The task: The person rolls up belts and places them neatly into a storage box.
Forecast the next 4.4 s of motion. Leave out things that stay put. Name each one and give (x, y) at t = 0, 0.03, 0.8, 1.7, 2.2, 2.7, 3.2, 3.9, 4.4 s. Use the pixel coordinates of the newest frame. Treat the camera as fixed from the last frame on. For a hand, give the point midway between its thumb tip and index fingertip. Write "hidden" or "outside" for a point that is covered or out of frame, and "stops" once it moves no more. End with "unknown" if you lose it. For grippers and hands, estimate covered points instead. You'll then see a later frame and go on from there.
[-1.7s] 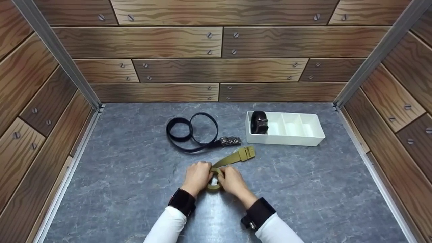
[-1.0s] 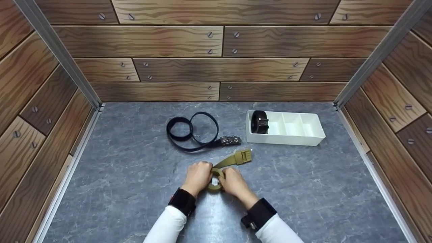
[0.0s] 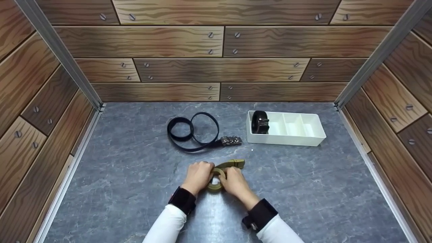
olive green canvas belt: (217, 178) (217, 178) (217, 182) (222, 175) (225, 176) (231, 169) (267, 132) (275, 115) (275, 122)
left hand: (218, 173) (218, 173) (221, 174) (226, 164) (229, 164) (222, 167) (209, 176) stops
right hand: (226, 176) (226, 176) (229, 170) (231, 170) (229, 166) (239, 161) (276, 129) (282, 116) (277, 123)

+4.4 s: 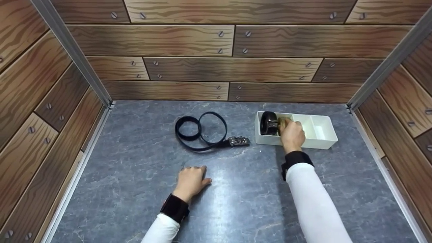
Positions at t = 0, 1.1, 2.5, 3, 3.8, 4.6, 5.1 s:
black belt with ornate silver buckle: (205, 132) (205, 132) (209, 154) (213, 156) (216, 160) (229, 163) (230, 168)
left hand: (214, 178) (214, 179) (198, 173) (217, 178) (224, 175) (221, 166) (213, 173)
right hand: (286, 125) (244, 151) (259, 163) (249, 163) (245, 160) (266, 153) (264, 161)

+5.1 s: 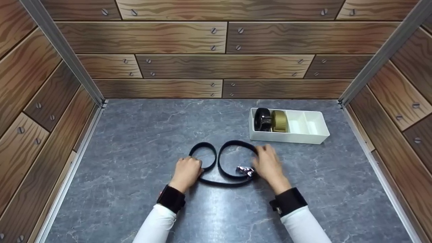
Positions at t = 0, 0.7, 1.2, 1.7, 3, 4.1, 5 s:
black belt with ornate silver buckle: (225, 164) (222, 159) (225, 159) (228, 158) (232, 158) (230, 158) (228, 160)
left hand: (208, 170) (220, 182) (219, 171) (220, 177) (208, 184) (207, 186) (206, 176)
right hand: (258, 157) (236, 158) (228, 181) (236, 190) (252, 181) (213, 186) (214, 192)

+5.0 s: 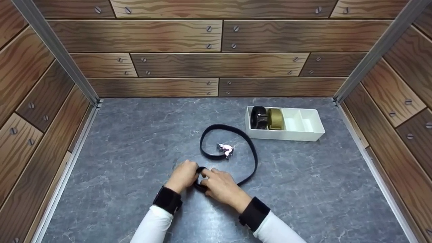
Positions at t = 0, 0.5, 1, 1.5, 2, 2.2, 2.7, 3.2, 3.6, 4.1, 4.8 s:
black belt with ornate silver buckle: (225, 158) (224, 157) (223, 156) (221, 156) (220, 156) (220, 156) (218, 157) (217, 158) (215, 159) stops
left hand: (203, 175) (206, 175) (206, 173) (207, 173) (205, 172) (207, 170) (206, 170) (206, 173) (210, 169) (209, 170) (212, 180)
right hand: (211, 191) (214, 187) (218, 187) (217, 186) (222, 184) (220, 184) (218, 187) (216, 188) (219, 187) stops

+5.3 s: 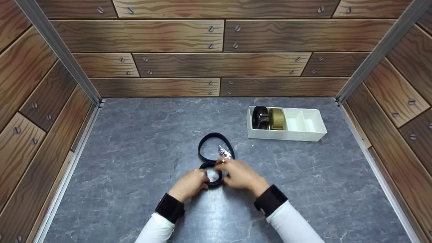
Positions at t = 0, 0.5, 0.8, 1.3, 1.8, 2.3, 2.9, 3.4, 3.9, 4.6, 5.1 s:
left hand: (214, 188) (219, 189) (220, 188) (216, 185) (217, 182) (217, 184) (220, 185) (220, 186) (220, 184) (218, 169) (215, 175)
right hand: (225, 174) (226, 156) (214, 156) (230, 182) (227, 183) (228, 182) (231, 183) (228, 186) stops

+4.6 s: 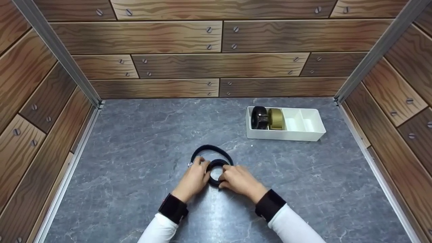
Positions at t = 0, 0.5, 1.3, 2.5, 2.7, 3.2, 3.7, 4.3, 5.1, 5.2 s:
black belt with ornate silver buckle: (214, 166) (214, 168) (214, 170) (215, 171) (216, 171) (217, 172) (219, 173) (221, 179) stops
right hand: (225, 187) (226, 187) (227, 187) (226, 190) (226, 189) (226, 189) (225, 191) (233, 162) (234, 164) (233, 177)

